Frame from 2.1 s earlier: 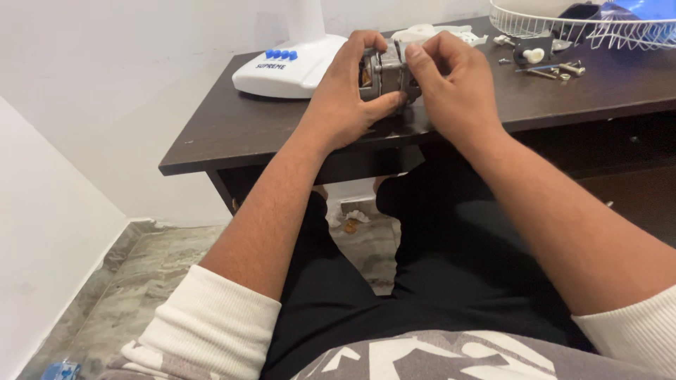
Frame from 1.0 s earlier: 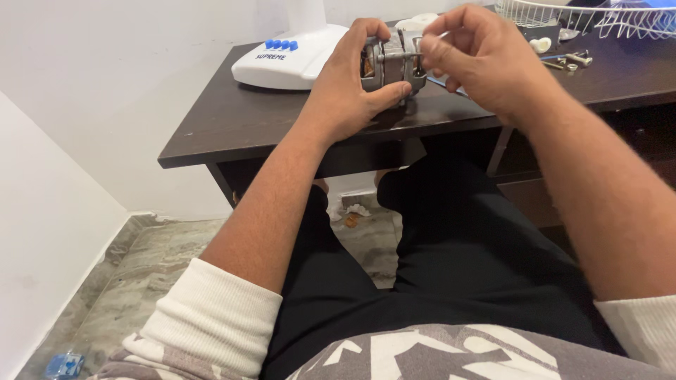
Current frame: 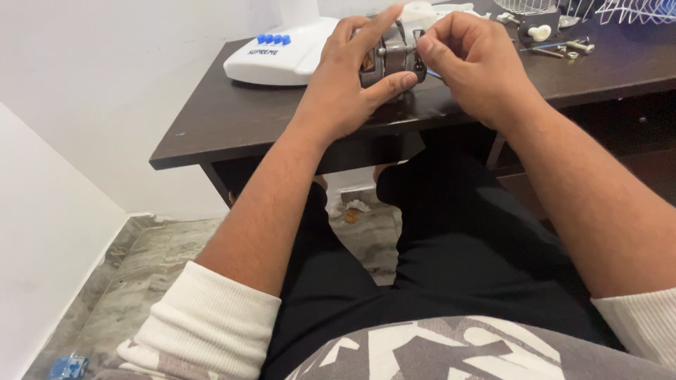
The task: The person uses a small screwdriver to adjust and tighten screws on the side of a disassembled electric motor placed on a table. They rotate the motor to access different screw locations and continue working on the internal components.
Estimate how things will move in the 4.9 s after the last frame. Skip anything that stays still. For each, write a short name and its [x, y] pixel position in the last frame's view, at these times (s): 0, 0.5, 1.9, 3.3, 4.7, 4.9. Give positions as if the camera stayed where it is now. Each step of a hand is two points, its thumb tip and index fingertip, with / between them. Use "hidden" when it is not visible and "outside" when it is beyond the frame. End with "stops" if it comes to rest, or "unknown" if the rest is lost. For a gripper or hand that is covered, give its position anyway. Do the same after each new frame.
thin blue blade screwdriver: [434, 74] [434, 74] [434, 74] [434, 74] [434, 74] [448, 88]
long metal screw: [400, 49] [400, 52] [401, 35] [408, 44] [408, 36] [403, 35]
left hand: [412, 83]/[396, 12] [406, 83]/[401, 14] [408, 109]/[401, 16] [414, 103]/[408, 33] [414, 87]/[403, 16] [413, 62]/[397, 21]
right hand: [419, 41]/[426, 54] [423, 37]/[427, 62] [420, 38]/[430, 36] [425, 34]/[437, 64] [476, 82]/[474, 52] [458, 111]/[459, 93]

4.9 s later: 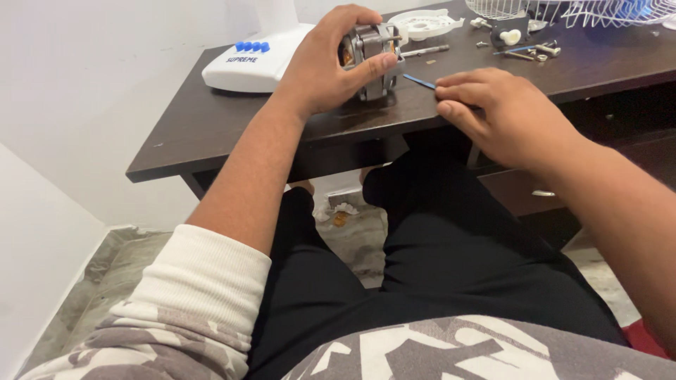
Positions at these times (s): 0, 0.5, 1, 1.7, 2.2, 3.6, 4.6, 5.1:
metal electric fan motor: [371, 59] [365, 68] [360, 73] stops
thin blue blade screwdriver: [425, 83] [439, 113] [470, 86] [394, 80] [388, 74] [390, 51] [386, 45] [390, 50]
long metal screw: [382, 38] [371, 55] [352, 63] [356, 63] [355, 63] [365, 50] stops
left hand: [393, 63]/[376, 24] [378, 77]/[375, 26] [356, 78]/[369, 39] [355, 84]/[368, 33] [354, 84]/[369, 31] [375, 59]/[375, 53] stops
right hand: [439, 111]/[439, 93] [467, 115]/[470, 106] [491, 94]/[484, 100] [423, 88]/[413, 93] [409, 81]/[404, 90] [406, 56]/[401, 64] [403, 46]/[407, 59] [397, 43]/[407, 61]

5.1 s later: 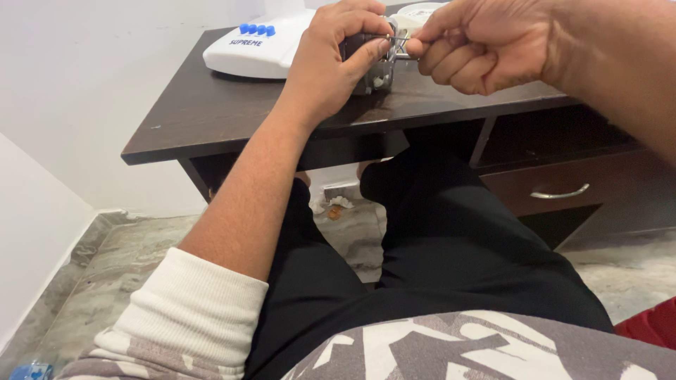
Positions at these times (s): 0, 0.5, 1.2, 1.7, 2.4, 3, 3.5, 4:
thin blue blade screwdriver: [402, 39] [420, 37] [414, 40] [406, 36] stops
left hand: [387, 47]/[386, 36] [386, 48]/[385, 35] [388, 46]/[387, 34] [391, 47]/[387, 39] [387, 48]/[384, 34] [387, 46]/[376, 16] [386, 43]/[370, 3] [386, 50]/[383, 38]
right hand: [411, 32]/[421, 52] [434, 27]/[423, 66] [430, 31]/[423, 69] [416, 29]/[417, 27] [424, 44]/[422, 54] [421, 37]/[417, 53] [421, 39]/[419, 47] [417, 36]/[423, 38]

